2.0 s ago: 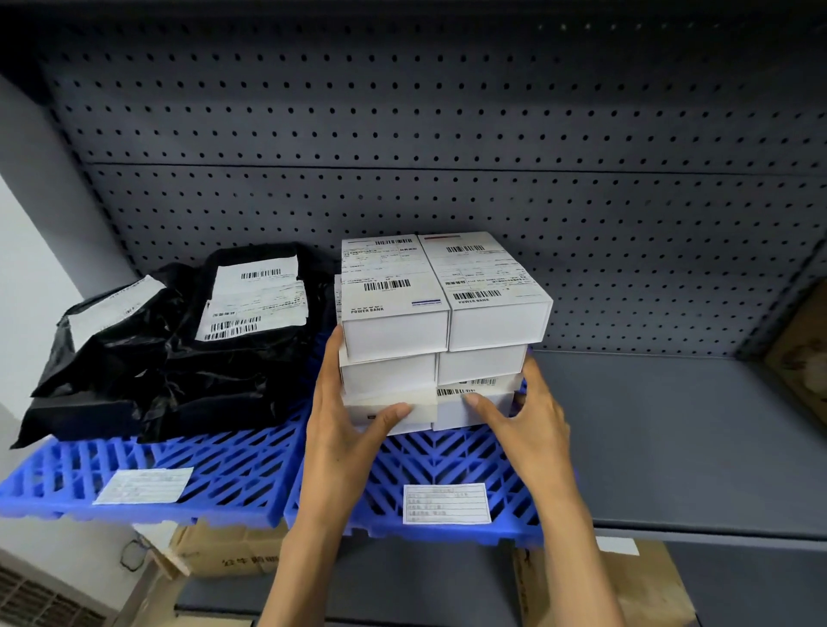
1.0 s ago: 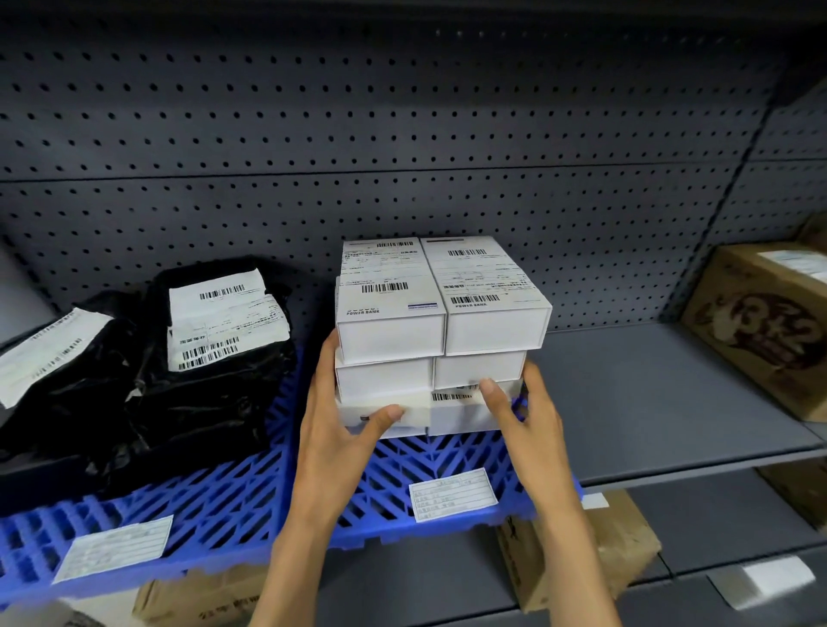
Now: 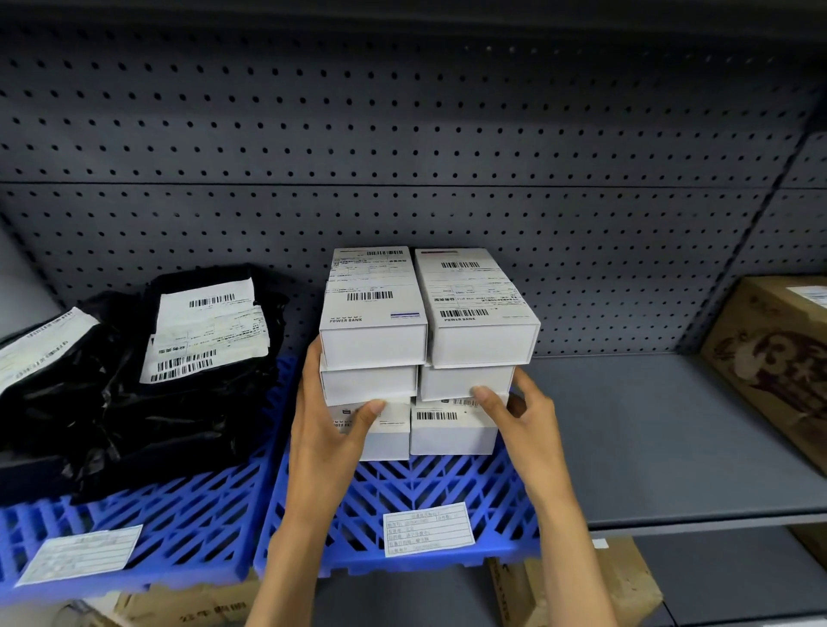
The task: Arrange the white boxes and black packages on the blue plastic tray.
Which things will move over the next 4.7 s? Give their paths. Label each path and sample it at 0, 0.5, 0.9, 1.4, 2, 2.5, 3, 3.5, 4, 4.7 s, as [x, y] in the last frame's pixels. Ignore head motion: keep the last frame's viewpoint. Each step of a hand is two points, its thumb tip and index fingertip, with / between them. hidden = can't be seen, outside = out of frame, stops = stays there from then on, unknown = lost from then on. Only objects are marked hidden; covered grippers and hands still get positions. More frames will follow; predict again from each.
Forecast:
left hand: [382, 400]/[320, 337] [379, 419]/[311, 349] [380, 421]/[311, 354] [383, 410]/[316, 343] [362, 409]/[316, 345] [349, 408]/[308, 344] [348, 367]/[316, 310] [331, 363]/[301, 312] [342, 421]/[297, 362] [184, 464]/[144, 392]
right hand: [473, 388]/[481, 366] [471, 398]/[479, 372] [474, 397]/[485, 361] [471, 395]/[484, 354] [463, 393]/[481, 353] [451, 389]/[486, 351] [502, 349]/[526, 298] [495, 348]/[510, 299] [525, 377]/[544, 315] [331, 415]/[328, 346]

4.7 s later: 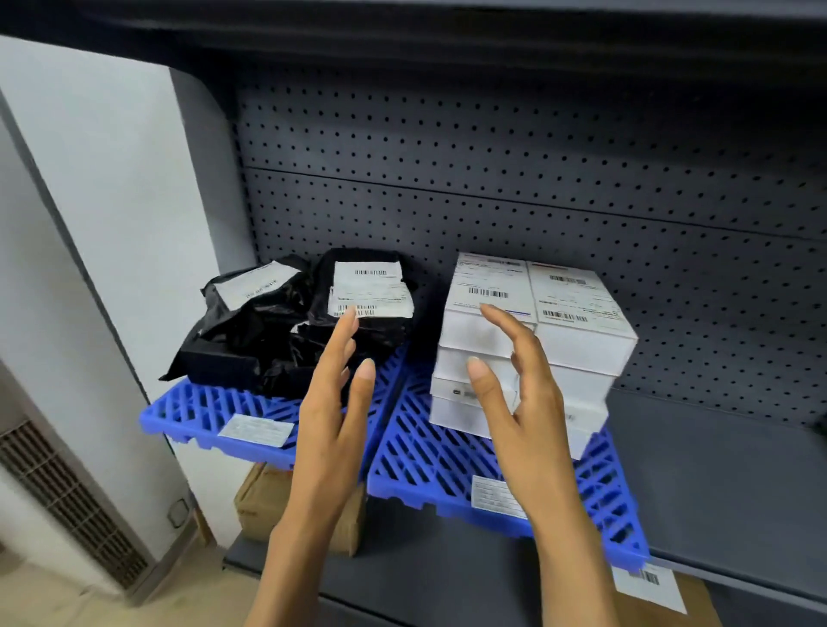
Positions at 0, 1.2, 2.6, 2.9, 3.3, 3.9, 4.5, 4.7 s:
thick black package with white labels: [366, 295] [350, 293] stops
left hand: [360, 367]/[345, 313] [239, 329]/[230, 289] [218, 339]/[225, 306] [217, 371]/[217, 303] [218, 353]/[220, 291] [242, 330]/[240, 276] [275, 308]/[294, 287] [266, 310]/[289, 291]
right hand: [469, 358]/[476, 307] [299, 334]/[304, 287] [313, 325]/[300, 293] [317, 333]/[332, 290] [328, 341]/[343, 300] [320, 358]/[352, 305] [329, 348]/[374, 305] [344, 347]/[374, 304]

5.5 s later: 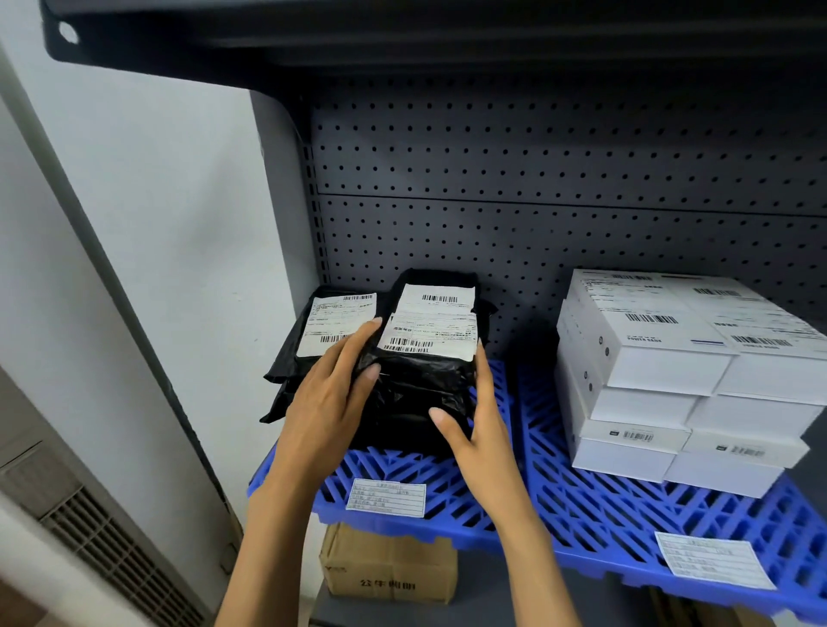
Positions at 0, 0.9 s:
thick black package with white labels: [432, 326] [413, 326]
left hand: [373, 365]/[378, 320] [361, 376]/[361, 327]
right hand: [431, 405]/[478, 342] [435, 387]/[466, 340]

